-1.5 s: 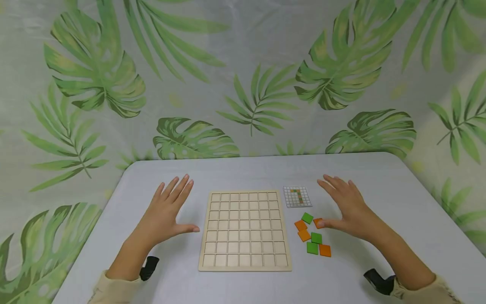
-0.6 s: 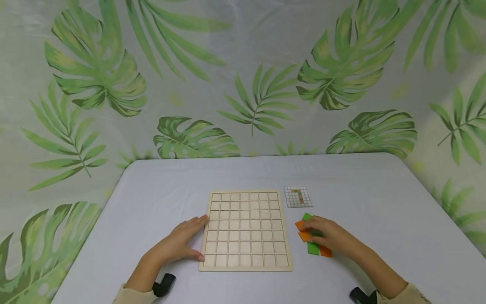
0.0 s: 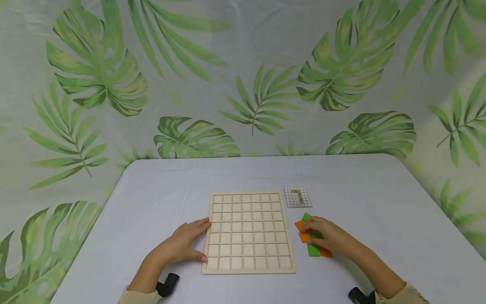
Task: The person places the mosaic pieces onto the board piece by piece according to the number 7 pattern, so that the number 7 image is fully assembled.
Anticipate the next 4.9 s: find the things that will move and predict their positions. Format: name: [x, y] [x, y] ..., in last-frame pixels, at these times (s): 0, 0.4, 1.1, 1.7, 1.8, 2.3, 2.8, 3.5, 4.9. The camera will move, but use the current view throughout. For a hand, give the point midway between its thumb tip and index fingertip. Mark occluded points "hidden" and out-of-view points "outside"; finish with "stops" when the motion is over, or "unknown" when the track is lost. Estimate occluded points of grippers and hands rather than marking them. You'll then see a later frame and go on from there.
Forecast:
orange square tile: [305, 237] [303, 232] [253, 197] [239, 205] stops
green square tile: [307, 217] [307, 217] [307, 217] [307, 217] [307, 217] [307, 217] [307, 218] [307, 219] [253, 193]
right hand: [306, 236] [303, 231] [256, 196] [241, 205] [240, 206] [239, 205] [273, 195] [308, 217] [256, 192]

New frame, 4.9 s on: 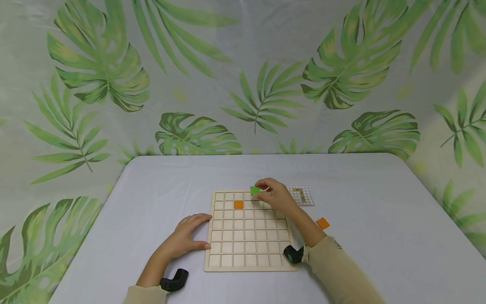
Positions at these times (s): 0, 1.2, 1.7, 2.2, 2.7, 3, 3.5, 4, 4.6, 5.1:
green square tile: [255, 191] [248, 204] stops
orange square tile: [302, 221] [302, 221] [302, 221] [301, 224] [297, 210] [284, 195] [261, 192] [258, 204] stops
right hand: [258, 190] [260, 196] [291, 213] [305, 223] [301, 210] [288, 196] [265, 191] [262, 202] [271, 193] [303, 212]

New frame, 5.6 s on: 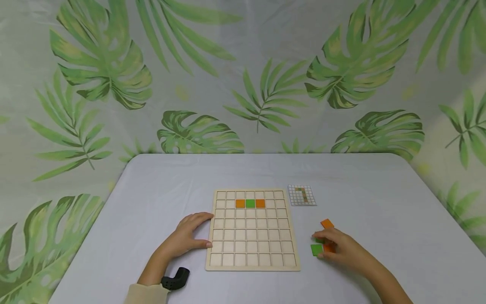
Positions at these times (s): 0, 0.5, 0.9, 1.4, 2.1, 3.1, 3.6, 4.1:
green square tile: [317, 249] [312, 244] [292, 225] [267, 215] [261, 213] stops
right hand: [317, 245] [314, 244] [294, 223] [270, 213] [264, 212] [322, 212] [328, 224] [319, 218]

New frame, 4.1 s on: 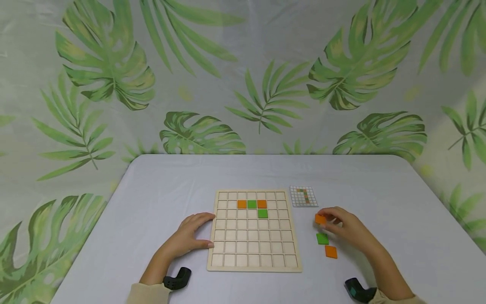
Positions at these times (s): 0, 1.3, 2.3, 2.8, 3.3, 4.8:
orange square tile: [321, 220] [264, 224] stops
green square tile: [323, 239] [323, 239] [323, 239] [321, 234] [312, 229] [264, 235]
right hand: [320, 219] [265, 224] [318, 233] [320, 234] [313, 229] [283, 230]

